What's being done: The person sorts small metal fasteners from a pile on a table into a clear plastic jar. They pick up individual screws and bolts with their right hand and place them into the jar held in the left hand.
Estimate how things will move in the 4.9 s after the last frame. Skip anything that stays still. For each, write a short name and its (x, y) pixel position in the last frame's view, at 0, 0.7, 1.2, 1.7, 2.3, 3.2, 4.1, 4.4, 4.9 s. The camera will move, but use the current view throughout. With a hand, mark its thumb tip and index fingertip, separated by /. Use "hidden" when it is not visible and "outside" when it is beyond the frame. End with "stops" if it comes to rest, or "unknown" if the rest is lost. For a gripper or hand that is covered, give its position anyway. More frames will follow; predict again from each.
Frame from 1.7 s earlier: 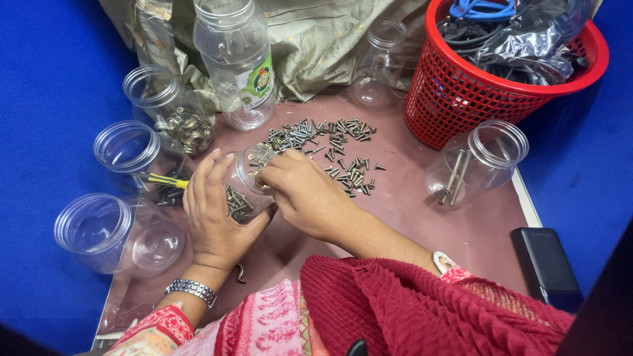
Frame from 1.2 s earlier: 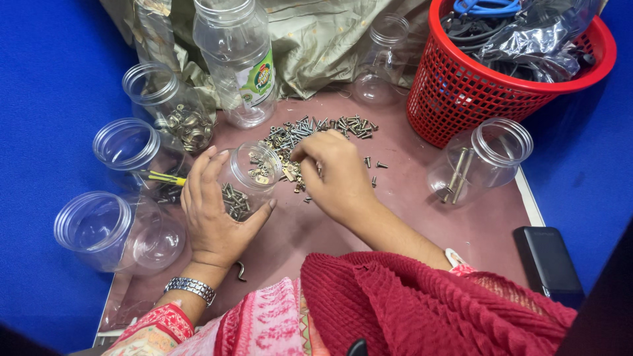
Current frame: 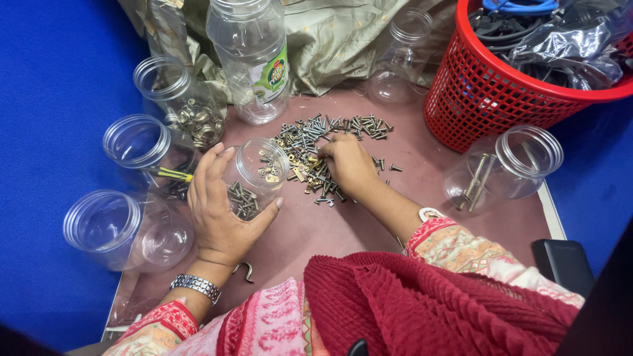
right hand: (327, 159)/(320, 156) (319, 150)/(321, 144) (281, 187)/(272, 177) (336, 154)/(334, 149) (338, 171)/(336, 167) (331, 169)/(326, 165) (269, 185)/(258, 170) (275, 190)/(265, 182) (287, 181)/(273, 174)

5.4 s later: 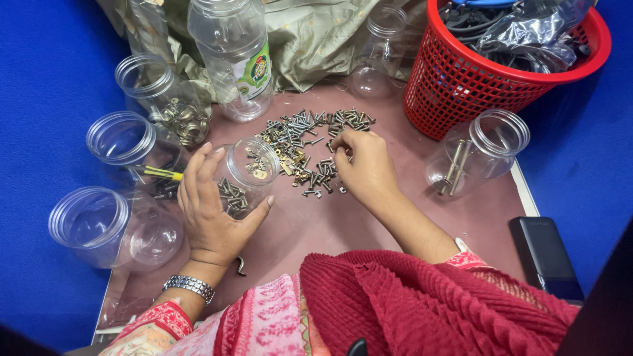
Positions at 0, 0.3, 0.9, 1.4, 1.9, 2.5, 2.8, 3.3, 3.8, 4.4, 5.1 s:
left hand: (269, 201)/(217, 150) (270, 201)/(220, 151) (271, 202)/(221, 151) (269, 203)/(220, 152) (268, 202)/(217, 152) (266, 197)/(213, 149) (272, 203)/(225, 149) (267, 200)/(232, 145) (258, 187)/(219, 143) (274, 199)/(237, 151) (263, 188)/(212, 151)
right hand: (342, 152)/(335, 147) (343, 174)/(342, 169) (322, 184)/(316, 180) (314, 180)/(309, 177) (314, 181)/(312, 171) (238, 172)/(247, 168) (254, 180)/(258, 173) (291, 166)/(287, 160) (345, 174)/(342, 170) (320, 184)/(310, 179) (328, 190)/(316, 188)

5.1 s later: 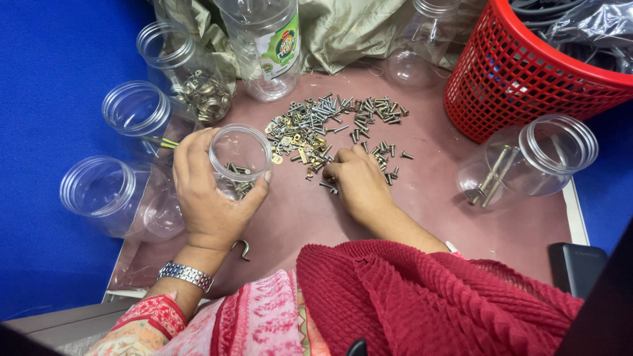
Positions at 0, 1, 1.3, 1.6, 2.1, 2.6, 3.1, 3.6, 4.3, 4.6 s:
clear plastic jar of short screws: (238, 166) (239, 167) (245, 170) (249, 172) (253, 170) (243, 166) (246, 168) (245, 169) stops
left hand: (265, 172)/(214, 129) (266, 175)/(216, 130) (270, 185)/(230, 132) (275, 189)/(235, 133) (274, 185)/(236, 133) (269, 177)/(222, 130) (270, 181)/(227, 132) (269, 180)/(224, 133) (266, 179)/(221, 132) (262, 180)/(221, 132)
right hand: (339, 180)/(327, 177) (307, 150)/(307, 136) (272, 176)/(252, 163) (271, 193)/(257, 183) (359, 145)/(344, 139) (344, 168)/(337, 161) (332, 167)/(325, 164) (320, 176)/(323, 168) (263, 160)/(255, 147) (269, 181)/(248, 172)

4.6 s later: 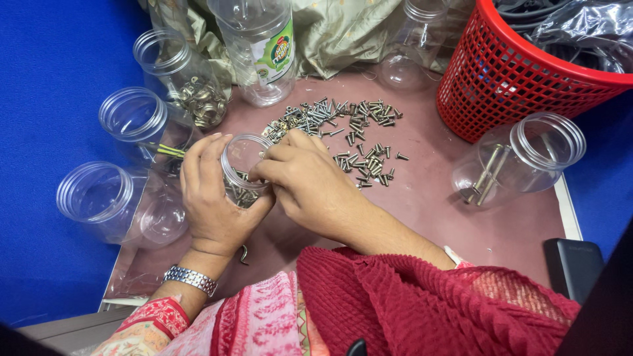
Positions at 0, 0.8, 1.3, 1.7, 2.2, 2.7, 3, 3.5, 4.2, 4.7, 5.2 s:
right hand: (274, 184)/(254, 176) (365, 132)/(349, 125) (360, 154)/(356, 149) (351, 152)/(348, 149) (347, 147)/(346, 146) (295, 141)/(291, 129) (269, 172)/(262, 162) (275, 172)/(262, 162) (358, 151)/(351, 143) (345, 186)/(340, 181) (333, 180)/(333, 177)

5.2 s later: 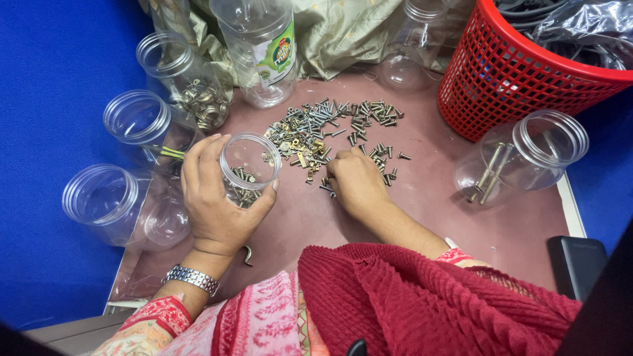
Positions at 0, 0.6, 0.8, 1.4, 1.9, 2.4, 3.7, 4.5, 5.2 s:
right hand: (335, 180)/(335, 178) (262, 153)/(250, 137) (243, 170)/(239, 160) (249, 179)/(247, 174) (274, 158)/(273, 150) (345, 153)/(341, 147) (296, 140)/(292, 128) (263, 174)/(257, 161) (316, 132)/(311, 122)

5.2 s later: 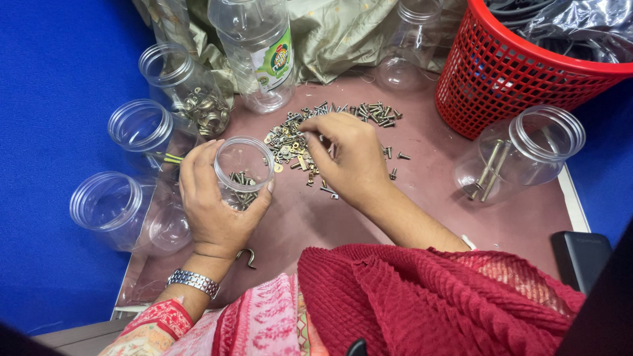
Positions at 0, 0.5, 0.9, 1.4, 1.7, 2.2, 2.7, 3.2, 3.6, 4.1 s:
right hand: (310, 137)/(305, 127) (340, 156)/(334, 151) (325, 166)/(324, 164) (323, 166)/(323, 165) (314, 157)/(318, 153) (268, 185)/(255, 173) (265, 192)/(250, 180) (289, 167)/(277, 158) (328, 189)/(327, 175) (325, 195)/(327, 179)

